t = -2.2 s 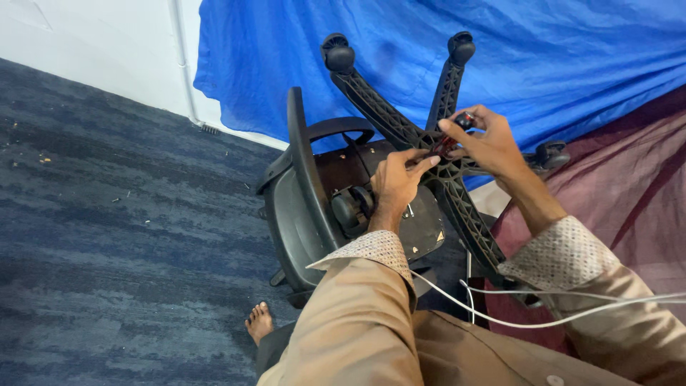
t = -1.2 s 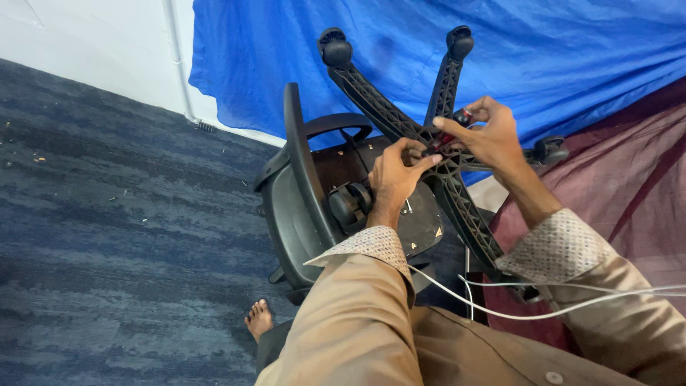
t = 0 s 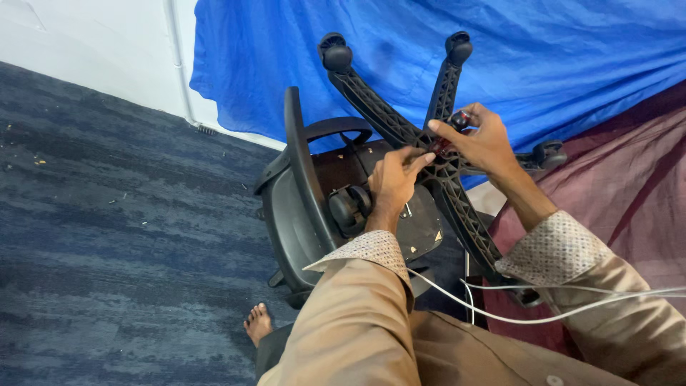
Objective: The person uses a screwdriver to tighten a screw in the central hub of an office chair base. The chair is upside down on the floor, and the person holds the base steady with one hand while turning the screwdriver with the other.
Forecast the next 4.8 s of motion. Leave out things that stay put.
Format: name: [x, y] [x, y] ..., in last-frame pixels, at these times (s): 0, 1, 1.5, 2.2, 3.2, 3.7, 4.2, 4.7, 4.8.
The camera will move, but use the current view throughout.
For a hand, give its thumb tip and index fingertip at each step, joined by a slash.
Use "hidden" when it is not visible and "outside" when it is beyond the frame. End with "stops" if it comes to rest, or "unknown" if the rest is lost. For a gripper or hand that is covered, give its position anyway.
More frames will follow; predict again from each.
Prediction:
left hand: [433, 156]/[421, 153] [439, 166]/[421, 155] [435, 158]/[420, 152] [440, 166]/[422, 155] [437, 167]/[421, 153] [431, 166]/[418, 162] [408, 189]/[388, 167] [394, 171]/[384, 142] [391, 167]/[383, 141]
right hand: [435, 124]/[452, 121] [447, 132]/[458, 122] [450, 138]/[452, 121] [437, 137]/[449, 125] [445, 134]/[456, 116] [450, 134]/[453, 113] [451, 136]/[459, 118] [442, 144]/[447, 130] [447, 139]/[453, 126]

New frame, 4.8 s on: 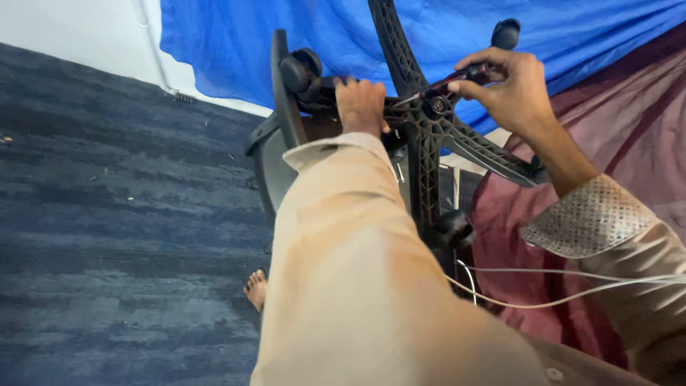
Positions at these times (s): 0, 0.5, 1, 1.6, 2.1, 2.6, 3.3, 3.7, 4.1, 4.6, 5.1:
red and black screwdriver: [446, 85] [436, 78] [434, 54] [431, 48] [421, 63] [419, 65] [413, 71] stops
black office chair with five-wheel base: [422, 118] [419, 104] [411, 84] [420, 96] [418, 106] [404, 110] [414, 104] [414, 107] [414, 107] [410, 107] [409, 105]
left hand: [388, 124]/[378, 96] [402, 119]/[381, 95] [414, 149]/[390, 157] [373, 139]/[344, 134] [390, 59]/[398, 62] [399, 69]/[405, 66] [394, 65]/[401, 64] [397, 65]/[399, 63] [406, 61]/[406, 65] [405, 58]/[405, 61] [402, 51]/[402, 53]
right hand: [452, 86]/[459, 69] [443, 80]/[447, 64] [445, 57]/[447, 37] [439, 55]/[434, 32] [429, 74]/[419, 55] [427, 77]/[416, 58] [408, 66]/[434, 81] [423, 86]/[420, 70] [418, 81]/[420, 63] [410, 61]/[422, 81] [410, 60]/[416, 88]

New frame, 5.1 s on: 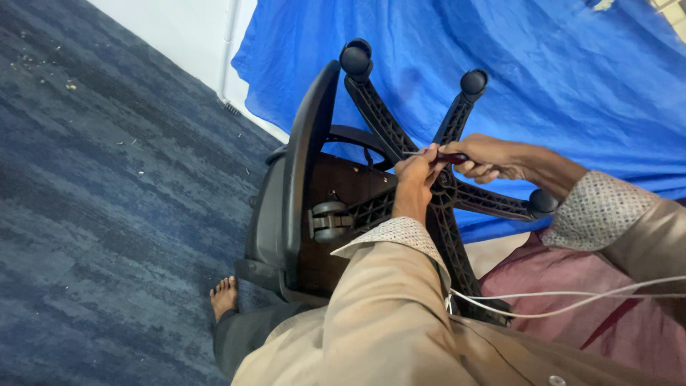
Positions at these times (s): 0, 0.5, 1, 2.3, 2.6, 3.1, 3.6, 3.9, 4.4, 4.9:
left hand: [436, 145]/[435, 147] [439, 142]/[441, 150] [445, 141]/[438, 155] [442, 143]/[439, 151] [445, 145]/[442, 151] [443, 146]/[442, 149] [447, 146]/[448, 152] [448, 150]/[444, 155] [447, 151]/[444, 154] [448, 147]/[447, 150]
right hand: [443, 148]/[441, 172] [443, 155]/[451, 167] [457, 167]/[462, 156] [459, 168]/[456, 154] [455, 150]/[461, 169] [455, 142]/[471, 164] [458, 163]/[455, 159] [458, 150]/[465, 180] [462, 160]/[454, 181] [462, 149]/[466, 172]

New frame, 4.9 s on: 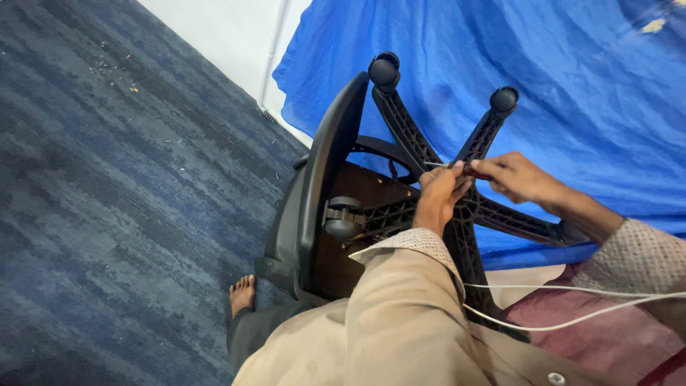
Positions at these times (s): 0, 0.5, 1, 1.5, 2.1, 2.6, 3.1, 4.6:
left hand: [462, 161]/[462, 164] [457, 157]/[458, 165] [452, 158]/[452, 168] [460, 159]/[454, 171] [463, 161]/[457, 171] [461, 165]/[456, 171] [465, 171]/[461, 170] [457, 158]/[453, 174]
right hand: [474, 162]/[478, 185] [473, 177]/[473, 169] [476, 184]/[471, 167] [478, 188]/[477, 168] [479, 191]/[482, 170] [481, 165]/[485, 196] [481, 171]/[461, 197] [483, 189]/[470, 162]

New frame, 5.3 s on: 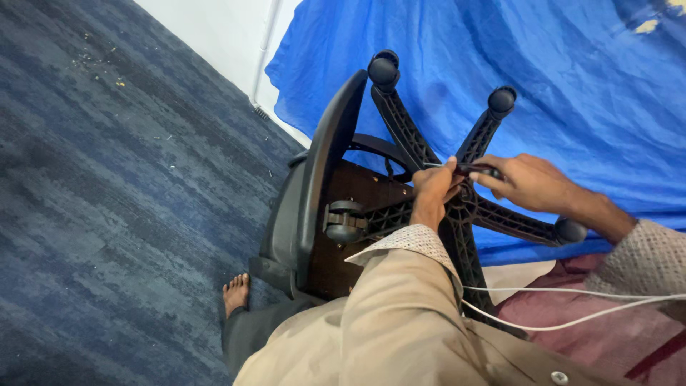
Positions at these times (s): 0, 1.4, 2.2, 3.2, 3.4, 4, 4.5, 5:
right hand: [480, 180]/[479, 171] [480, 163]/[477, 187] [476, 183]/[479, 169] [474, 166]/[474, 187] [474, 188]/[478, 170] [475, 189]/[477, 167] [478, 168]/[474, 186] [477, 162]/[466, 192]

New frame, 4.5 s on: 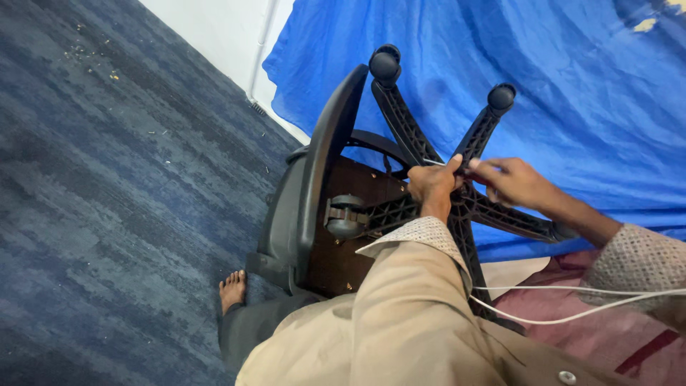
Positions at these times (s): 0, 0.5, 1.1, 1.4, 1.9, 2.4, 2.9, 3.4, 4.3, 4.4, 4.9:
red and black screwdriver: [467, 170] [468, 175] [493, 158] [487, 170] [470, 179] [468, 171] [464, 168] [470, 173] [471, 172] [472, 172] [473, 166]
left hand: [458, 159]/[452, 173] [457, 160]/[449, 173] [427, 162]/[398, 155] [435, 164]/[402, 160] [446, 168]/[437, 167] [453, 168]/[445, 177] [452, 159]/[446, 171] [457, 164]/[454, 176] [460, 161]/[460, 161] [463, 161]/[459, 164] [457, 156]/[462, 159]
right hand: [476, 164]/[472, 182] [475, 158]/[464, 188] [507, 167]/[504, 161] [491, 182]/[492, 174] [473, 168]/[467, 193] [479, 178]/[478, 169] [478, 188]/[476, 167] [478, 185]/[484, 172] [484, 162]/[472, 190] [485, 154]/[475, 190] [484, 152]/[477, 177]

